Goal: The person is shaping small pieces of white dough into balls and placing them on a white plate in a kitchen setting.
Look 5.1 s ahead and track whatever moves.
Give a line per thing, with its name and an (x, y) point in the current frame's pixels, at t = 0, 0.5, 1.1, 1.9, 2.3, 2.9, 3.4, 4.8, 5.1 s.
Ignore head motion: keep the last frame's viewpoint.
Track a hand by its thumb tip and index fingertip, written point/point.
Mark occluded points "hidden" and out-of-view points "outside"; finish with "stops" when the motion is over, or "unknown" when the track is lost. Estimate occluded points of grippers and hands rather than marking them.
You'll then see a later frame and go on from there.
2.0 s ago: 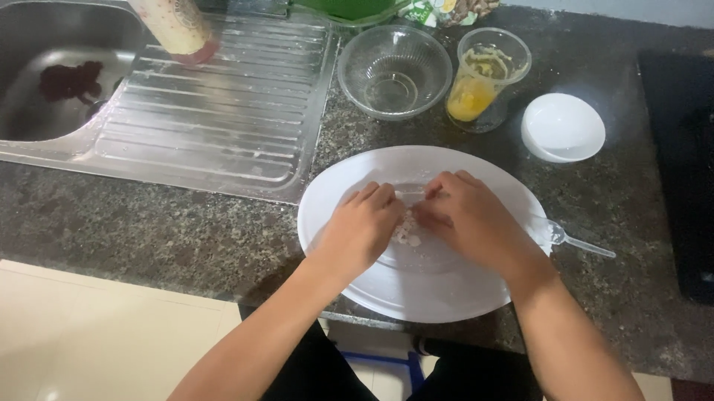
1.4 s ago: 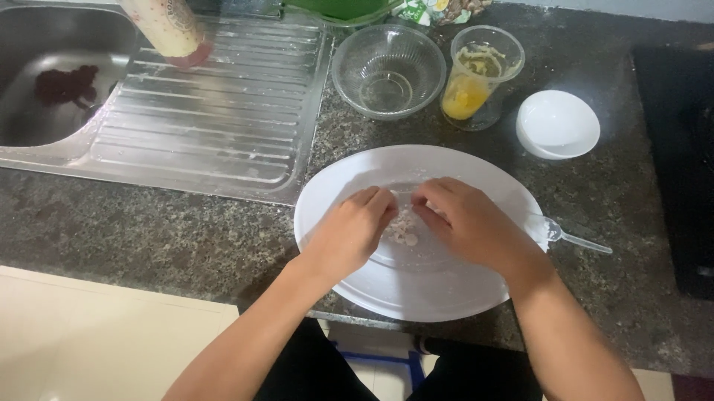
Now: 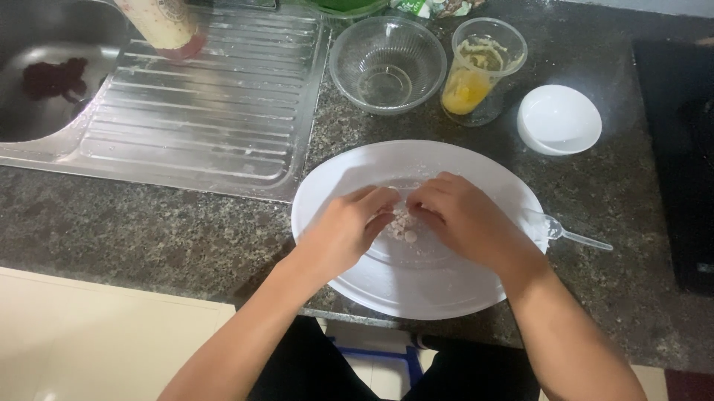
left hand: (392, 216)/(397, 206) (377, 232)/(381, 222) (399, 228)/(398, 223) (391, 214)/(392, 214) (387, 216)/(393, 217) (386, 221)/(391, 216) (389, 220)/(397, 216) (378, 217)/(394, 217) (393, 220)/(395, 220)
right hand: (408, 213)/(404, 207) (407, 220)/(408, 217) (413, 209)/(415, 205) (406, 211)/(406, 205) (413, 212)/(410, 204) (409, 208)/(406, 203) (405, 202)/(400, 201) (392, 215)/(395, 212) (401, 222)/(403, 218)

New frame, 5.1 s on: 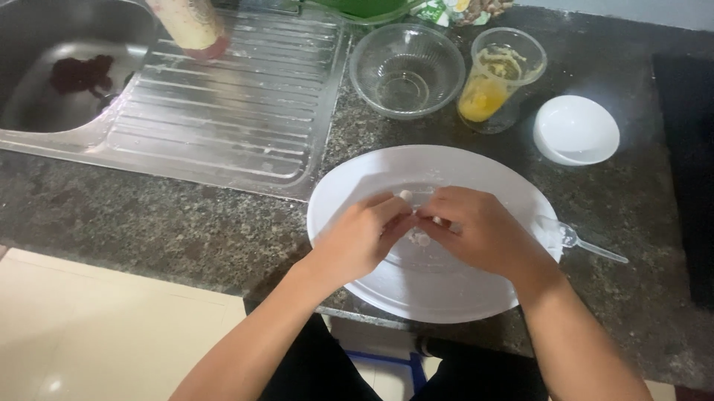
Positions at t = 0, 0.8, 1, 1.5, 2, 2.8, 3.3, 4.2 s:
small white dough piece: (415, 214) (410, 215) (412, 215) (415, 209) (418, 208) (424, 195) (387, 195) (447, 167)
left hand: (408, 222)/(410, 221) (397, 214)/(392, 214) (399, 211)/(398, 214) (394, 217)/(407, 213) (409, 220)/(420, 202) (392, 207)/(388, 202) (380, 203)/(391, 191) (417, 197)/(410, 203)
right hand: (415, 224)/(417, 220) (418, 220)/(417, 213) (418, 218)/(419, 214) (417, 211)/(416, 210) (429, 219)/(422, 208) (427, 204)/(425, 194) (399, 204)/(393, 195) (451, 171)/(444, 159)

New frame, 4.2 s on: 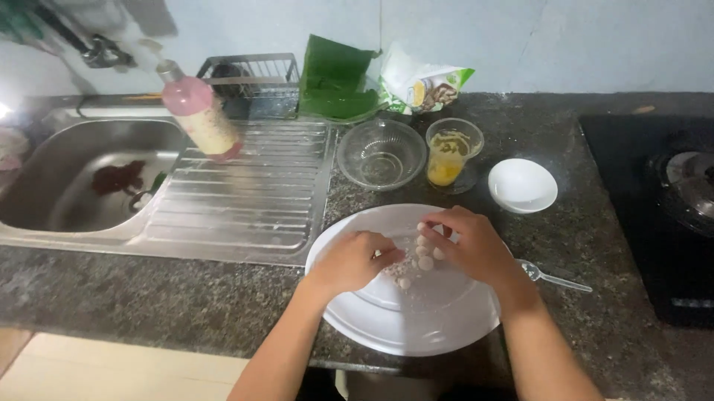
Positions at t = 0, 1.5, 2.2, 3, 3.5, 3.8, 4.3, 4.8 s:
small white dough piece: (422, 227) (399, 239) (398, 232) (403, 229) (400, 227) (396, 228) (394, 226) (400, 227)
left hand: (399, 254)/(396, 259) (402, 243)/(404, 252) (403, 238)/(402, 247) (396, 224)/(413, 238) (400, 224)/(417, 234) (405, 228)/(413, 235) (404, 224)/(414, 232) (399, 220)/(403, 238)
right hand: (425, 230)/(419, 221) (404, 251)/(397, 237) (403, 243)/(400, 236) (409, 232)/(406, 225) (412, 232)/(405, 228) (411, 232)/(406, 227) (406, 230)/(401, 223) (410, 239)/(398, 215)

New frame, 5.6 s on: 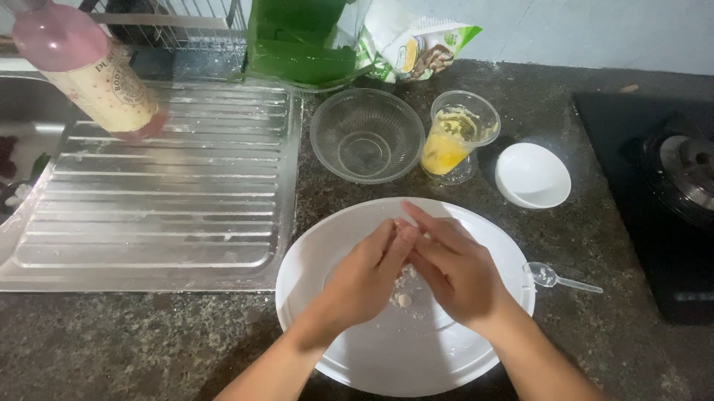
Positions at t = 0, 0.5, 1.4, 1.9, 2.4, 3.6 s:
small white dough piece: (400, 229) (401, 229) (402, 227) (448, 217) (425, 230) (409, 249)
left hand: (406, 232)/(410, 259) (399, 225)/(406, 258) (383, 209)/(411, 241) (369, 203)/(412, 200) (390, 218)/(402, 181) (384, 213)/(390, 165)
right hand: (410, 252)/(397, 236) (402, 273)/(391, 222) (418, 257)/(413, 222) (447, 235)/(452, 211) (428, 241)/(428, 230) (414, 261)/(406, 243)

